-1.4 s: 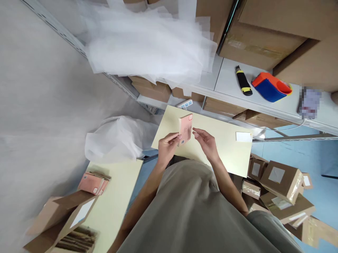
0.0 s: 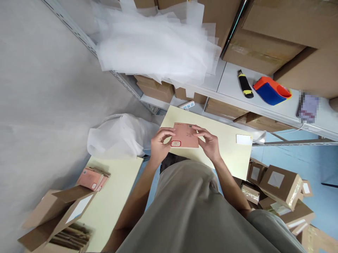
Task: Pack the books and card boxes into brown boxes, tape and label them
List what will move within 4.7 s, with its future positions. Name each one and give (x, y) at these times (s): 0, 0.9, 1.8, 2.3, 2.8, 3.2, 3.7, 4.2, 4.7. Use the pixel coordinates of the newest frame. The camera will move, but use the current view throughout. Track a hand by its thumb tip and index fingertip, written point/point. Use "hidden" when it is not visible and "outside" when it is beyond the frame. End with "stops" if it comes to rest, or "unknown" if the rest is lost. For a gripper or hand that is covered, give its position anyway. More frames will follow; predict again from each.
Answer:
small pink illustrated book: (185, 136) (185, 138) (194, 134) (182, 137) (176, 126) (175, 122) stops
white foam wrapping sheet: hidden hidden hidden hidden hidden hidden hidden (149, 60) (136, 52)
left hand: (177, 137)/(174, 136) (175, 137)/(175, 141) (195, 147)/(198, 149) (176, 134)/(175, 136) (167, 124)/(170, 123) (166, 121)/(167, 118) (124, 76)/(123, 71) (140, 76)/(135, 65) (123, 64)/(117, 52)
right hand: (195, 137)/(194, 137) (193, 139)/(193, 141) (186, 140)/(189, 139) (185, 137)/(186, 138) (176, 126)/(177, 126) (175, 124)/(176, 124) (153, 70)/(157, 71) (161, 61)/(169, 60) (138, 49)/(151, 58)

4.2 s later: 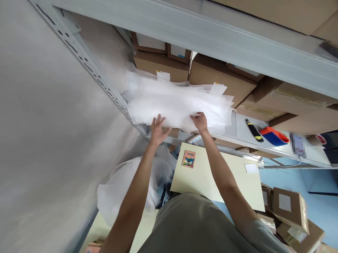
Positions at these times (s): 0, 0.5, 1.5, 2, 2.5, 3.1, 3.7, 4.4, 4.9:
small pink illustrated book: (189, 159) (189, 159) (189, 159) (189, 159) (189, 159) (189, 159) (191, 159) (216, 169) (224, 175)
white foam wrapping sheet: (176, 112) (178, 116) (222, 173) (223, 177) (220, 175) stops
left hand: (172, 128)/(166, 119) (166, 125)/(159, 114) (210, 170)/(207, 172) (211, 177)/(208, 171) (207, 174)/(206, 168) (187, 162)/(182, 158) (188, 162)/(185, 160) (214, 170)/(211, 174) (219, 177)/(219, 179)
right hand: (190, 115)/(194, 113) (197, 124)/(200, 125) (239, 180)/(237, 181) (237, 183)/(235, 183) (225, 183)/(222, 179) (208, 174)/(207, 171) (206, 175)/(206, 169) (223, 169)/(217, 172) (229, 178)/(227, 178)

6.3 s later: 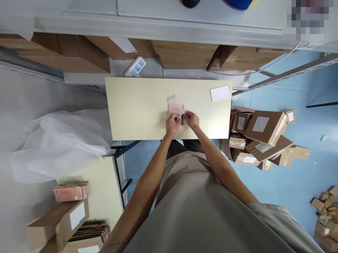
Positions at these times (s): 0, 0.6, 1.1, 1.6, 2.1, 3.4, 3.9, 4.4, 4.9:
small pink illustrated book: (177, 115) (176, 114) (177, 113) (177, 113) (177, 113) (176, 112) (172, 114) (172, 113) (158, 112)
white foam wrapping sheet: (177, 111) (177, 111) (178, 111) (178, 110) (177, 111) (177, 110) (172, 111) (172, 110) (158, 110)
left hand: (181, 118)/(180, 119) (174, 118)/(171, 112) (182, 119)/(182, 116) (183, 120)/(183, 118) (183, 119)/(184, 120) (183, 121)/(186, 121) (178, 121)/(179, 121) (177, 122)/(178, 122) (164, 124)/(162, 118)
right hand: (185, 116)/(184, 116) (185, 114)/(185, 118) (186, 115)/(189, 115) (186, 115)/(187, 112) (187, 112)/(182, 111) (188, 103)/(184, 96) (178, 103)/(176, 98) (177, 108)/(179, 109) (162, 108)/(165, 111)

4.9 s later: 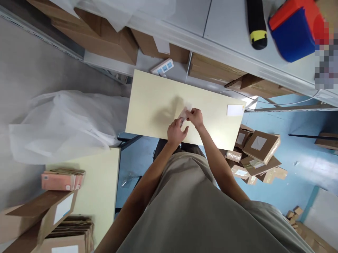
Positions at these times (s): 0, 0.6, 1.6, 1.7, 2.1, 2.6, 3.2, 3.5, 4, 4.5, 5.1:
small pink illustrated book: (183, 115) (148, 103) (145, 98) stops
white foam wrapping sheet: (184, 113) (148, 101) (144, 96) stops
brown cardboard box: hidden hidden (59, 251) (59, 251) (59, 251) (59, 251) (59, 251) outside outside outside outside
left hand: (185, 127)/(184, 121) (140, 105)/(144, 105) (120, 126)/(124, 123) (119, 140)/(123, 137) (107, 191)/(111, 183) (76, 243)/(80, 233) (86, 244)/(72, 241) outside outside outside (70, 247)/(56, 246)
right hand: (186, 112)/(189, 115) (155, 110)/(158, 109) (151, 115)/(150, 111) (154, 124)/(151, 119) (146, 161)/(139, 156) (105, 217)/(100, 212) outside outside outside outside outside

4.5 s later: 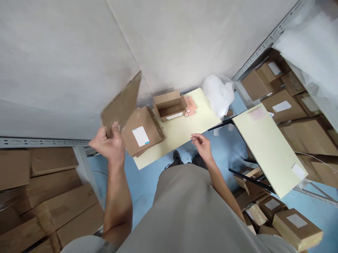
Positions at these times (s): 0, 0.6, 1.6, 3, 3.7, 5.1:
brown cardboard box: (123, 105) (140, 126) hidden (277, 130) (284, 138) (299, 138)
left hand: (116, 124)/(118, 128) (161, 134)/(153, 126) unknown
right hand: (193, 137)/(191, 136) (195, 139)/(193, 138) (191, 137)/(190, 136) (296, 147)/(287, 144) (290, 152)/(284, 152) (306, 149)/(294, 149)

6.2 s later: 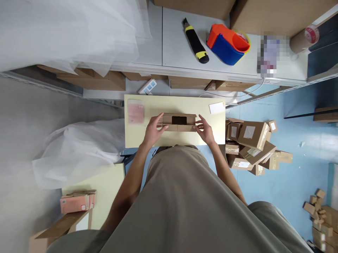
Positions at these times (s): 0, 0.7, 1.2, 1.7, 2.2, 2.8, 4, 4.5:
orange and blue tape dispenser: (228, 44) (228, 44) (228, 44) (228, 44) (225, 46) (219, 74) (174, 133) (172, 138)
left hand: (168, 126)/(163, 113) (167, 123)/(168, 120) (165, 123)/(167, 120) (163, 120)/(166, 118) (208, 66)/(209, 68) (198, 100)/(196, 101) (148, 125)/(156, 125) (149, 126)/(154, 129)
right hand: (193, 126)/(197, 114) (194, 122)/(192, 123) (194, 122)/(193, 123) (197, 121)/(195, 121) (231, 56)/(232, 45) (215, 84)/(217, 77) (167, 144)/(173, 135) (161, 144)/(171, 140)

